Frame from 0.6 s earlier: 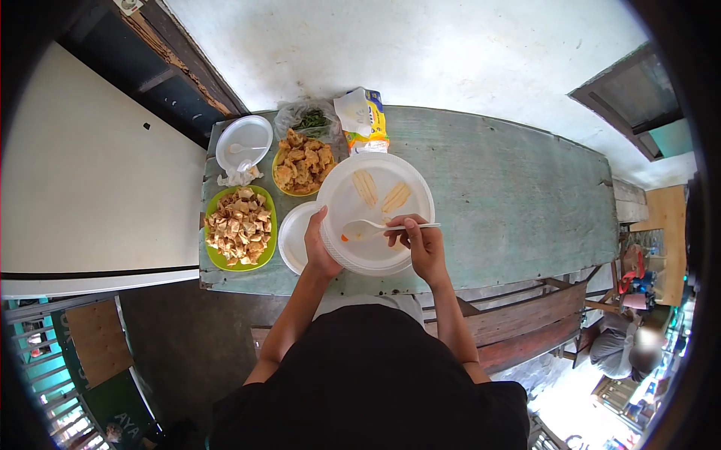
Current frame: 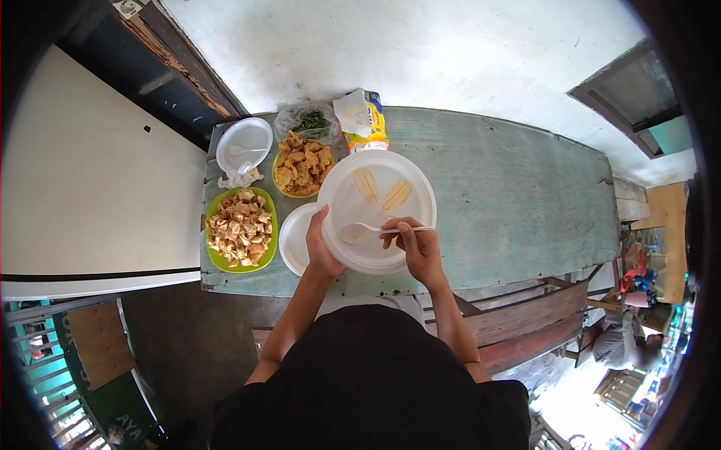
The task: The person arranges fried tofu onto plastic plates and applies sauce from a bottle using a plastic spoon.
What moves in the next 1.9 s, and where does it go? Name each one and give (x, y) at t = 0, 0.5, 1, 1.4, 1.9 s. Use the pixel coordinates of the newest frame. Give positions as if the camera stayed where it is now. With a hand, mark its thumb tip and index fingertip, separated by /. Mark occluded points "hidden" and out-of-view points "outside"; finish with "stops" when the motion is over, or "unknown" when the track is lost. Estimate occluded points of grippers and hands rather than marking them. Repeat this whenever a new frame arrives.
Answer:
white plastic spoon: (382, 231) (384, 225) (397, 215) (399, 215) (404, 213)
right hand: (404, 222)/(385, 231) (404, 219)/(385, 226) (420, 209)/(401, 214) (421, 209)/(401, 217) (426, 206)/(407, 214)

